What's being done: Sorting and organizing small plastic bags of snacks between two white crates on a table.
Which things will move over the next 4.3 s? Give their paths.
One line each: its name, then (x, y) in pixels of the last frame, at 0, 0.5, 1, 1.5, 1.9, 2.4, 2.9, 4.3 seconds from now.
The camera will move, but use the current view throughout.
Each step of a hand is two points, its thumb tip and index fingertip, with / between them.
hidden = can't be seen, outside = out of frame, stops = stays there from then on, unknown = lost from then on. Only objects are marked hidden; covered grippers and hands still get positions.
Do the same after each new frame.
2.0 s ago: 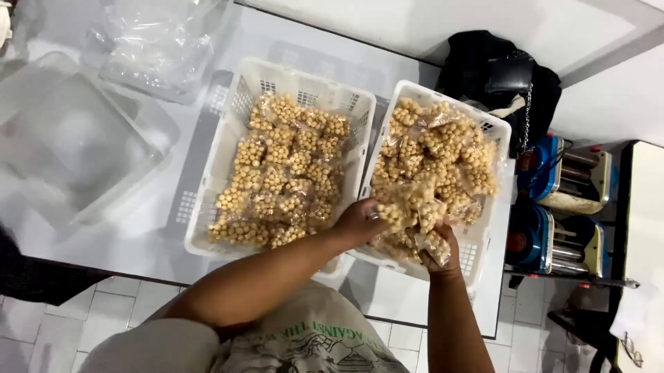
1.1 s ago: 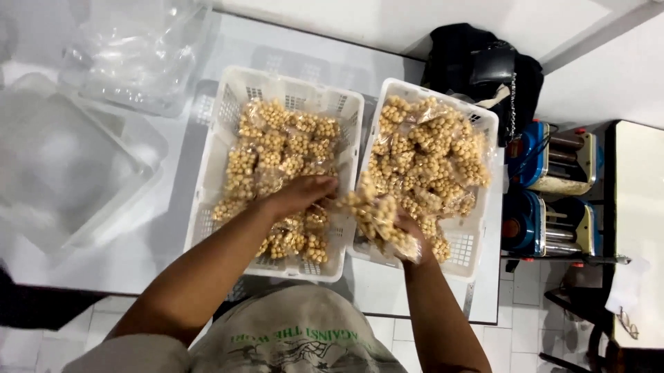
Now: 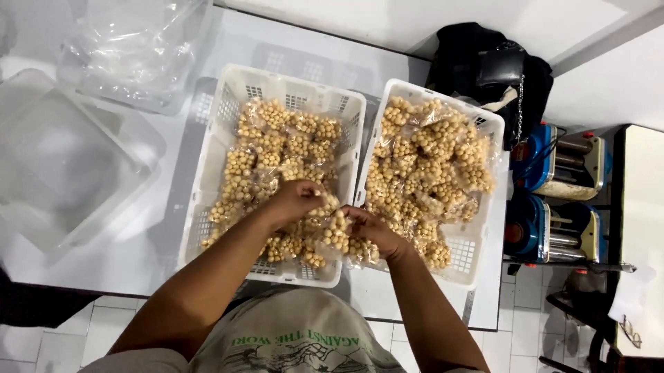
bunch of clear snack bags: (337, 226) (362, 223) (283, 179) (270, 166) (287, 160) hidden hidden hidden
left hand: (322, 202)/(322, 191) (327, 193)/(323, 178) (251, 157)/(246, 165) (248, 154)/(245, 163) (262, 187)/(256, 167) (268, 179)/(262, 169) (315, 174)/(300, 146) (277, 201)/(276, 167)
right hand: (348, 228)/(339, 216) (352, 209)/(358, 189) (296, 169)/(298, 170) (268, 164)/(268, 155) (291, 149)/(289, 140) (295, 189)/(291, 177) (429, 200)/(457, 170) (437, 135)/(471, 128)

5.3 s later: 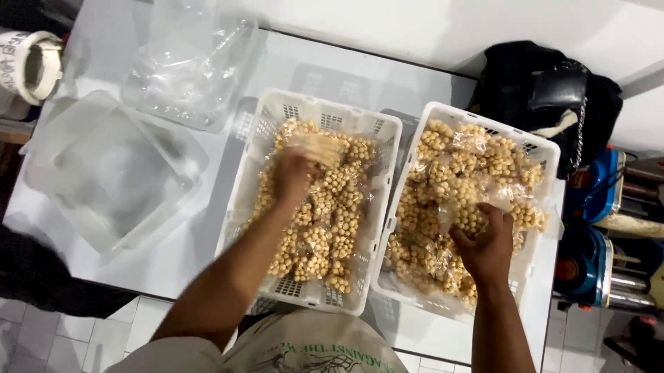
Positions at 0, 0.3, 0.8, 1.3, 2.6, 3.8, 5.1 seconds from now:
bunch of clear snack bags: (469, 205) (437, 187) (345, 169) (361, 170) (411, 200) (403, 159) (427, 161)
small clear snack bag: (314, 148) (283, 142) (286, 132) (286, 132) (286, 132) (286, 132) hidden
left hand: (308, 156)/(315, 159) (287, 161)/(289, 162) (333, 164)/(327, 153) (336, 167)/(337, 162) (347, 185)/(340, 168) (352, 221)/(352, 208) (310, 122)/(319, 111)
right hand: (450, 233)/(476, 207) (424, 219)/(443, 187) (353, 200)/(356, 164) (351, 178)/(361, 153) (399, 175)/(393, 148) (387, 171)/(408, 145) (415, 163)/(418, 151)

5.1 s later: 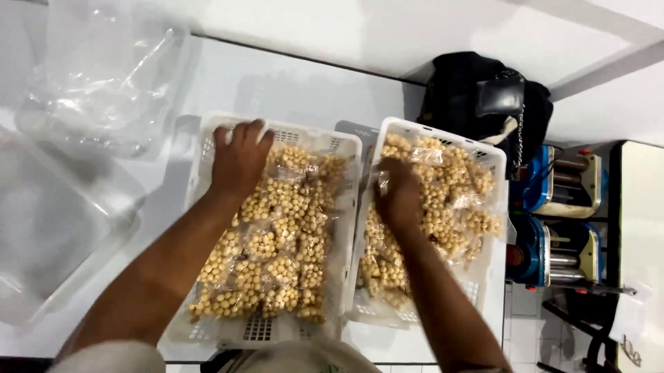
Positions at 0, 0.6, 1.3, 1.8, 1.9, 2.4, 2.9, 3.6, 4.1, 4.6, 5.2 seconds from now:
bunch of clear snack bags: (386, 178) (407, 151) hidden hidden hidden hidden hidden hidden hidden hidden hidden
bunch of clear snack bags: hidden hidden hidden hidden hidden hidden (439, 225) (474, 247) (438, 250) (425, 272) (272, 283)
small clear snack bag: hidden hidden hidden hidden hidden hidden hidden hidden (391, 300) (212, 283) (204, 321)
left hand: (260, 145)/(269, 134) (260, 153)/(261, 148) (270, 225)/(262, 194) (348, 263)/(354, 238) (384, 312)/(397, 279) (370, 345)/(373, 327) (379, 357)/(381, 342) (434, 283)/(405, 247) (386, 303)/(380, 275) (204, 285)/(208, 269) (233, 282)/(240, 264)
right hand: (375, 181)/(376, 168) (405, 158)/(411, 147) (273, 186)/(266, 165) (454, 284)/(486, 249) (452, 269)/(491, 227) (424, 232)/(431, 201) (425, 242)/(432, 207) (506, 235)/(487, 218) (475, 241)/(466, 234) (451, 270)/(446, 256) (269, 291)/(274, 267)

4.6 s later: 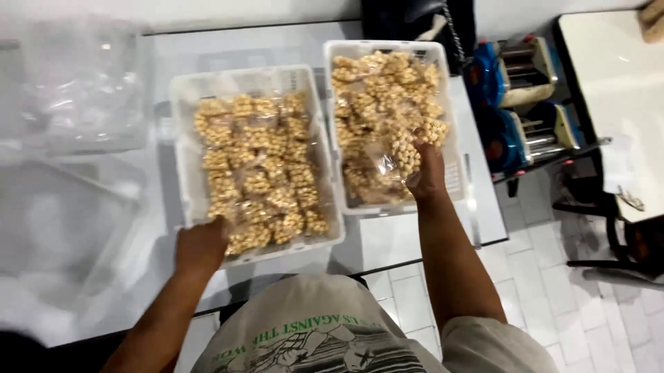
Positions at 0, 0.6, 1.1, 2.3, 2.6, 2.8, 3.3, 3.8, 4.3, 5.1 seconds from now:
bunch of clear snack bags: (399, 155) (271, 197) (300, 209) (331, 181) (356, 175) (355, 182) (264, 208) (260, 210) hidden hidden
small clear snack bag: (226, 230) (225, 247) hidden hidden hidden hidden hidden hidden hidden hidden
left hand: (221, 235)/(221, 225) (238, 205)/(241, 194) (253, 236)/(259, 225) (316, 219)/(303, 207) (312, 234)/(314, 220) (319, 234)/(313, 208) (238, 220)/(234, 206) (229, 214)/(234, 199) (255, 225)/(256, 210) (263, 217)/(262, 199)
right hand: (418, 142)/(414, 137) (269, 201)/(269, 185) (301, 210)/(305, 193) (324, 192)/(322, 180) (358, 174)/(346, 176) (357, 181)/(351, 190) (291, 223)/(277, 192) (251, 241)/(246, 218) (387, 147)/(399, 128) (352, 161)/(362, 156)

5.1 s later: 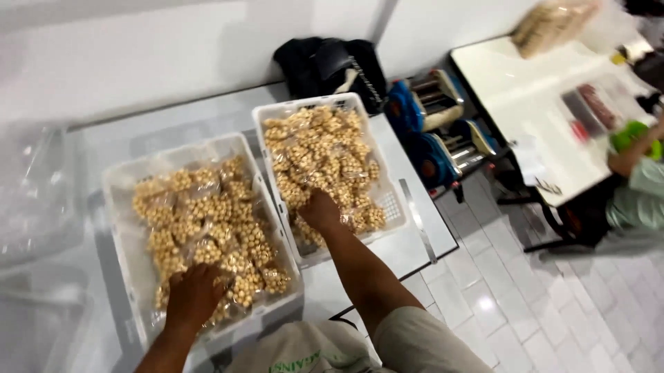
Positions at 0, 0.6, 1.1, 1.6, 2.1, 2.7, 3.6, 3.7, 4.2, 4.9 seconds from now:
bunch of clear snack bags: hidden hidden (318, 224) (330, 210) (278, 189) (288, 219) (207, 232) (208, 236) (201, 229) (244, 201)
small clear snack bag: hidden hidden hidden (254, 232) (197, 232) (258, 237) hidden hidden hidden hidden
left hand: (223, 285)/(220, 267) (217, 300)/(222, 292) (224, 292)/(222, 276) (264, 231)/(261, 221) (214, 248)/(206, 221) (257, 250)/(257, 230) (174, 249)/(168, 245) (175, 256)/(163, 255) (196, 260)/(196, 247) (236, 265)/(236, 246)
right hand: (300, 209)/(310, 202) (308, 236)/(315, 209) (314, 240)/(317, 210) (338, 194)/(357, 190) (273, 191)/(277, 192) (286, 219)/(283, 212) (207, 234)/(194, 214) (214, 232)/(201, 212) (200, 241)/(186, 211) (255, 207)/(246, 190)

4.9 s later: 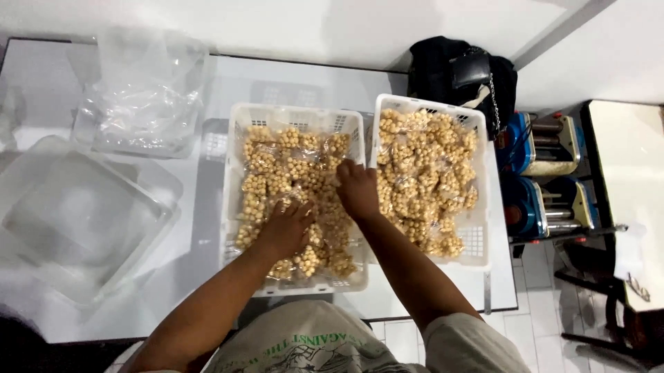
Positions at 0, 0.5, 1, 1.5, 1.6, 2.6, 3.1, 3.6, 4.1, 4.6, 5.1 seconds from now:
bunch of clear snack bags: hidden hidden (433, 178) (404, 195) (372, 206) (306, 178) (300, 175) (302, 187) (312, 171) hidden hidden
left hand: (308, 235)/(312, 217) (348, 205)/(347, 193) (321, 214)/(316, 189) (350, 206)/(336, 186) (348, 203)/(347, 189) (288, 182)/(290, 184) (284, 175)/(274, 167) (296, 198)/(297, 175) (285, 184)/(284, 176) (316, 157)/(321, 156) (312, 182)/(313, 160)
right hand: (342, 188)/(341, 169) (422, 201)/(439, 168) (422, 195)/(426, 165) (409, 201)/(408, 174) (380, 203)/(372, 177) (315, 172)/(313, 163) (309, 173)/(313, 165) (304, 196)/(296, 182) (328, 181)/(328, 154) (356, 177)/(355, 157) (387, 169)/(408, 128)

